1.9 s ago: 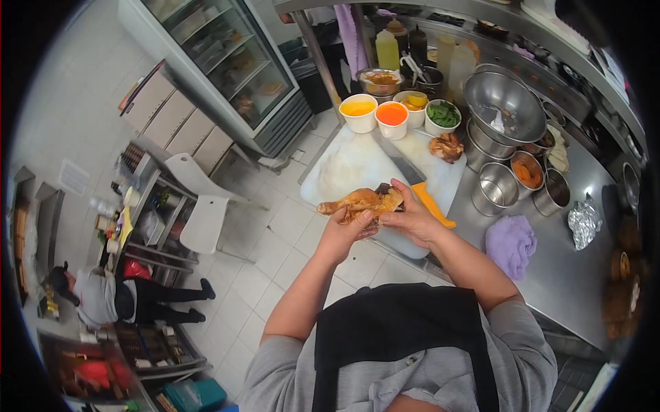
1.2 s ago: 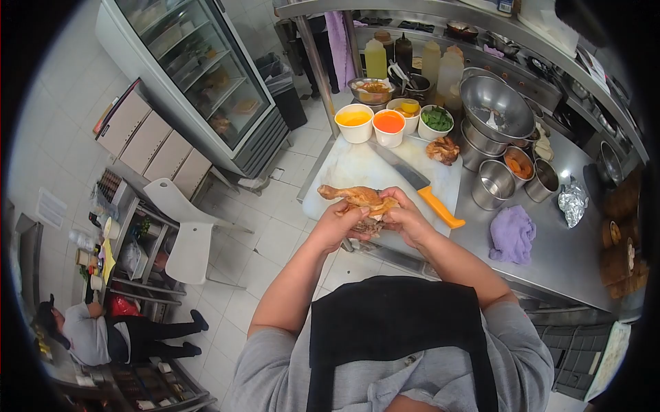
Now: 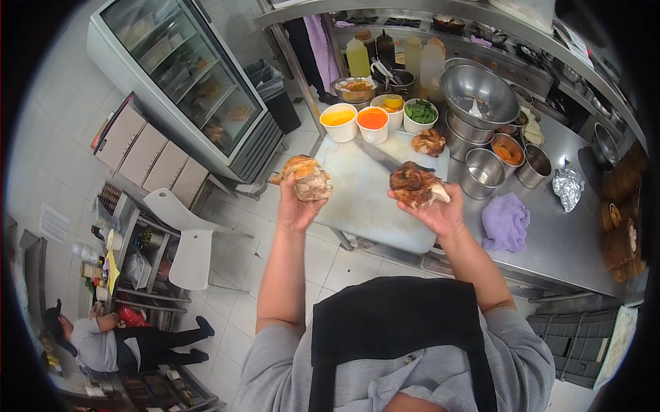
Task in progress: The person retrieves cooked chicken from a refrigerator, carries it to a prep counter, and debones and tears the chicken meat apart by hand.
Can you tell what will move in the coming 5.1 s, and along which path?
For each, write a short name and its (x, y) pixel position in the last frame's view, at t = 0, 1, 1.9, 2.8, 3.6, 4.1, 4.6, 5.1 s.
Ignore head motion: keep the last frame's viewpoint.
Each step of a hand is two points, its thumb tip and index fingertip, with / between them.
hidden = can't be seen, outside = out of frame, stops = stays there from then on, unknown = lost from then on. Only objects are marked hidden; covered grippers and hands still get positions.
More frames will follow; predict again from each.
roast chicken leg quarter: (306, 177) (338, 183) stops
roast chicken breast piece: (418, 186) (426, 174) (397, 199) (371, 193) stops
roast chicken wing: hidden (402, 168) (376, 186) (303, 174) (353, 192) (354, 192) (331, 191) (348, 195)
left hand: (295, 173)/(315, 165) (401, 197)/(388, 161) (372, 193)/(380, 180) (302, 173)/(302, 163) (356, 192)/(351, 182) (355, 193)/(349, 184) (334, 191)/(329, 183) (354, 196)/(351, 187)
right hand: (447, 182)/(408, 166) (430, 190)/(422, 154) (406, 206)/(394, 179) (385, 198)/(377, 177) (379, 189)/(379, 188) (376, 193)/(372, 197) (407, 164)/(405, 162) (401, 165)/(400, 159)

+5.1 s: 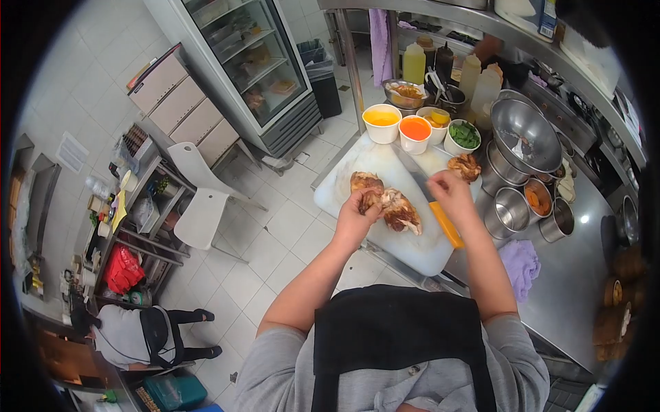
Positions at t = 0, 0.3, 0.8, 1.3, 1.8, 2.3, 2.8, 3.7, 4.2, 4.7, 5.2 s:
roast chicken wing: (373, 200) (381, 201) (355, 193) (370, 202) (373, 213) (373, 211) (371, 214) (365, 201) (368, 208) (368, 206) (363, 198)
left hand: (379, 202)/(378, 192) (384, 204)/(383, 191) (358, 193)/(356, 184) (373, 204)/(373, 195) (375, 213)/(378, 206) (378, 213)/(381, 200) (371, 207)/(371, 196) (369, 202)/(364, 192) (375, 206)/(367, 197) (371, 204)/(366, 194) (364, 195)/(358, 189)
right hand: (433, 184)/(434, 178) (405, 198)/(401, 195) (415, 194)/(413, 190) (431, 189)/(429, 183) (394, 224)/(386, 219) (398, 215)/(395, 209) (404, 217)/(401, 211) (448, 184)/(449, 181) (391, 216)/(395, 205) (390, 210)/(390, 207) (444, 179)/(446, 179)

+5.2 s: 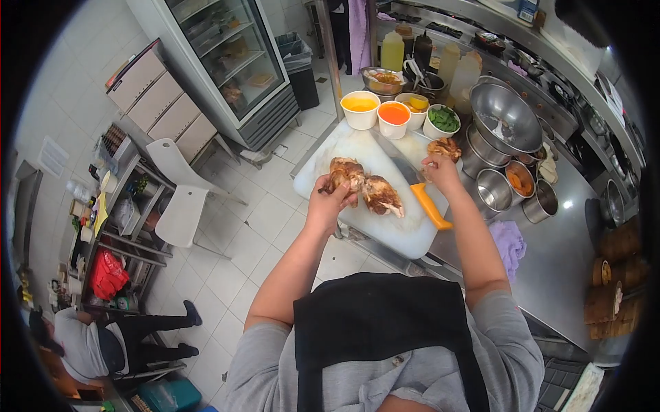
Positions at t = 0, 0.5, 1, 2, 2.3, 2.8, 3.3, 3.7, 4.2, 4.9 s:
roast chicken wing: (343, 181) (344, 183) (345, 184) (340, 195) (337, 192) (349, 189) (365, 186) (371, 186) (356, 181) (379, 180)
left hand: (344, 178)/(338, 172) (347, 182)/(343, 176) (353, 181)/(351, 173) (340, 186)/(342, 178) (338, 181)/(346, 174) (350, 178)/(364, 173) (367, 176)/(380, 177) (377, 179)/(386, 177) (362, 177)/(368, 173) (396, 177)/(391, 174)
right hand: (425, 161)/(426, 162) (439, 150)/(432, 157) (496, 124)/(491, 107) (359, 206)/(358, 195) (354, 211)/(355, 203) (366, 213)/(368, 200) (384, 206)/(384, 193) (393, 198)/(391, 188) (419, 170)/(411, 166) (398, 175)/(395, 168)

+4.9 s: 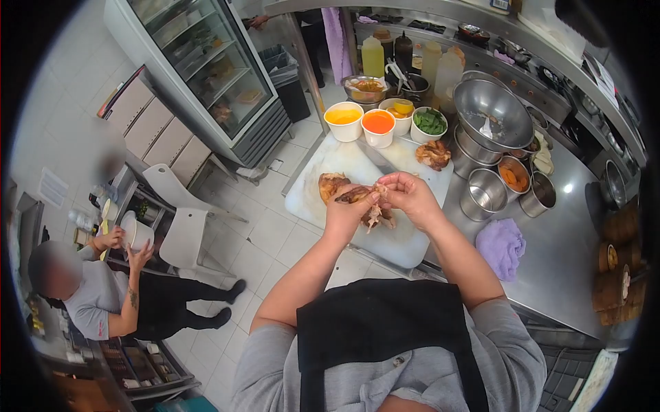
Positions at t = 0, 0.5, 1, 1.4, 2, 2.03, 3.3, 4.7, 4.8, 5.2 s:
roast chicken wing: (363, 197) (374, 187) (361, 193) (358, 198) (353, 215) (351, 216) (337, 223) (332, 243) (323, 248) (315, 263)
left hand: (379, 192)/(375, 188) (385, 183)/(384, 184) (362, 182)/(364, 181) (355, 186)/(360, 184) (352, 208)/(363, 202) (349, 210)/(362, 204) (328, 213)/(341, 209) (327, 239)/(338, 227) (316, 245)/(327, 232) (312, 256)/(316, 243)
right hand: (382, 189)/(378, 182) (394, 185)/(394, 177) (420, 170)/(416, 165) (443, 168)/(435, 163) (364, 206)/(360, 199) (363, 207)/(359, 201) (350, 233)/(349, 226) (346, 236)/(343, 238) (335, 235)/(332, 238) (321, 235)/(318, 239)

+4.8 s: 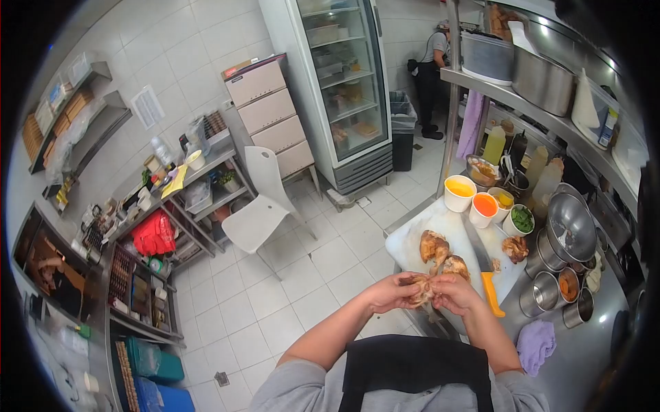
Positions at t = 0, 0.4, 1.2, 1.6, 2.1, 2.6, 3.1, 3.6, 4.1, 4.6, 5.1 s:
roast chicken wing: (421, 289) (410, 298) (466, 286) (435, 266) (421, 269) (442, 266) (460, 265) (457, 267) (446, 247) (463, 268) (465, 277)
left hand: (420, 284)/(428, 278) (410, 292)/(414, 283) (466, 285)/(468, 279) (435, 271)/(433, 266) (425, 272)/(422, 267) (442, 269)/(446, 273) (453, 254)/(465, 260) (452, 247)/(466, 255) (440, 230)/(453, 234) (466, 270)/(468, 266) (464, 274)/(467, 283)
right hand: (434, 283)/(430, 285) (428, 277)/(422, 280) (601, 248)/(602, 241) (565, 226)/(566, 219) (433, 268)/(432, 260) (460, 252)/(458, 259) (467, 275)/(467, 272) (461, 288)/(460, 286) (474, 293)/(471, 291) (565, 238)/(568, 231) (477, 268)/(474, 267)

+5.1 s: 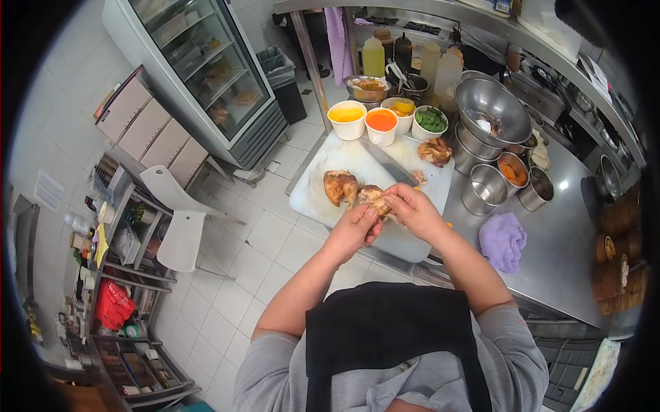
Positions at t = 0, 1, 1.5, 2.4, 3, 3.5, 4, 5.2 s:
roast chicken wing: (379, 209) (379, 208) (383, 207) (435, 213) (530, 218) (514, 209) (514, 213) (540, 244)
left hand: (376, 207)/(385, 215) (379, 214)/(381, 217) (378, 215)/(382, 221) (400, 166)/(407, 174) (527, 201)/(530, 181) (509, 204)/(513, 195) (508, 213)/(510, 208) (534, 237)/(531, 241)
right hand: (389, 194)/(385, 194) (385, 209)/(382, 199) (394, 202)/(387, 194) (452, 208)/(443, 201) (540, 221)/(535, 211) (523, 216)/(521, 207) (517, 226)/(521, 223) (542, 266)/(549, 255)

